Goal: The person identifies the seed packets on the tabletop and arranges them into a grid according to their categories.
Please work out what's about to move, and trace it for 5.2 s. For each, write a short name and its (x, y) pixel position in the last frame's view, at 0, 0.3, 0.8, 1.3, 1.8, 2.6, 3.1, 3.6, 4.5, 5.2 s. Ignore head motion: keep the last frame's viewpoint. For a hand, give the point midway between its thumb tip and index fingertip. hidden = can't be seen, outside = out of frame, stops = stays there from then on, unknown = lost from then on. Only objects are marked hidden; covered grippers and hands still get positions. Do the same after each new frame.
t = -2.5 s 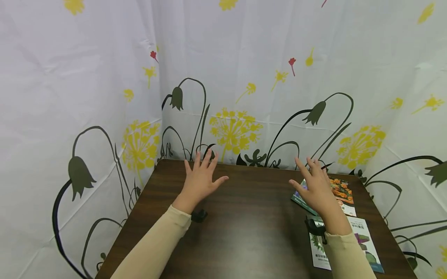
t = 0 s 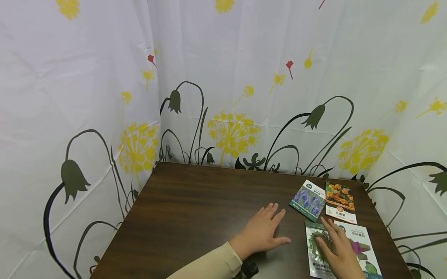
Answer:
green and white leafy vegetable seed packet: (321, 249) (321, 249) (322, 249) (321, 249) (315, 248) (307, 250) (305, 249) (297, 248) (283, 244) (270, 242)
left hand: (278, 221) (284, 229) (298, 237) (302, 243) (302, 250) (299, 253) (295, 254) (289, 251) (278, 244) (263, 245)
right hand: (307, 224) (307, 232) (309, 241) (310, 250) (304, 249) (295, 251) (292, 251) (291, 247) (278, 243) (261, 247)

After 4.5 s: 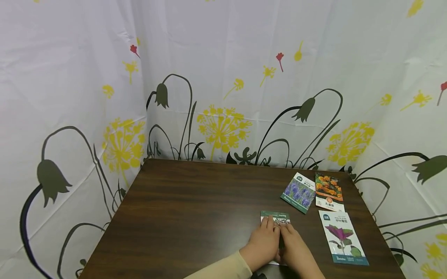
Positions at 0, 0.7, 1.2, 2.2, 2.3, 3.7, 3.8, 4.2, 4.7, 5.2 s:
green and white leafy vegetable seed packet: (275, 237) (262, 236) (255, 236) (245, 230) (243, 230) (236, 221) (236, 220) (234, 217) (232, 214) (231, 207)
left hand: (270, 238) (255, 239) (249, 238) (239, 233) (238, 232) (230, 223) (230, 222) (229, 220) (227, 216) (226, 211)
right hand: (270, 237) (254, 242) (247, 240) (238, 233) (237, 233) (229, 225) (229, 224) (227, 222) (226, 218) (224, 212)

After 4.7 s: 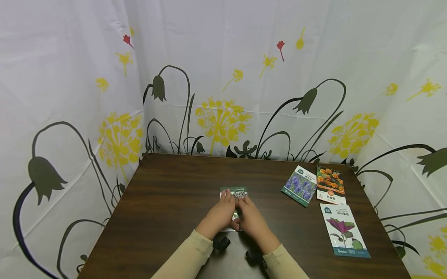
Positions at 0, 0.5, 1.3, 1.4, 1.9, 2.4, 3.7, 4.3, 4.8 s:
green and white leafy vegetable seed packet: (233, 208) (231, 202) (230, 193) (229, 190) (227, 184) (225, 179) stops
left hand: (228, 211) (226, 206) (223, 194) (222, 192) (222, 186) (222, 180) (217, 177) (222, 177) (224, 178)
right hand: (226, 213) (224, 207) (223, 196) (223, 193) (219, 187) (218, 183) unknown

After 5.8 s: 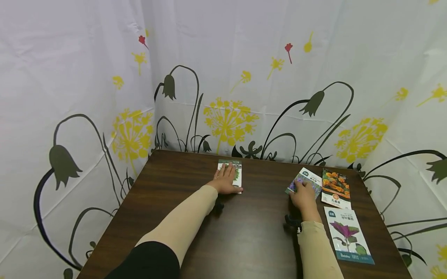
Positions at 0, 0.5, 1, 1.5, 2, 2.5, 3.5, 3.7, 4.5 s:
lavender seed packet: (305, 188) (304, 188) (303, 189) (299, 193) (286, 199) (281, 205) (252, 216) (250, 217) (235, 224)
right hand: (283, 182) (283, 187) (282, 189) (276, 193) (267, 199) (263, 202) (238, 215) (236, 215) (221, 224)

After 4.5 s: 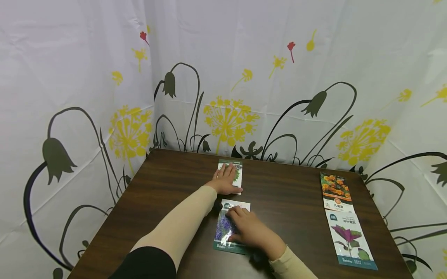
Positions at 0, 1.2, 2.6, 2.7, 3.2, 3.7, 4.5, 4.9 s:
lavender seed packet: (233, 226) (220, 224) stops
right hand: (219, 225) (214, 230) (264, 191) (274, 188) (311, 183) (322, 189) (320, 195) (319, 195)

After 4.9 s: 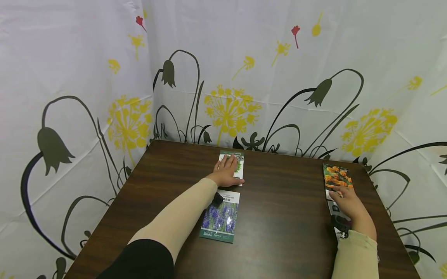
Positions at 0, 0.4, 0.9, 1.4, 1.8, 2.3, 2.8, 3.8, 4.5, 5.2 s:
orange marigold seed packet: (339, 184) (338, 183) (333, 181) (327, 181) (322, 182) (314, 182) (310, 184) (300, 182) (285, 176) (275, 177)
right hand: (321, 187) (319, 187) (316, 187) (310, 188) (306, 189) (300, 192) (296, 191) (284, 189) (270, 189) (262, 191)

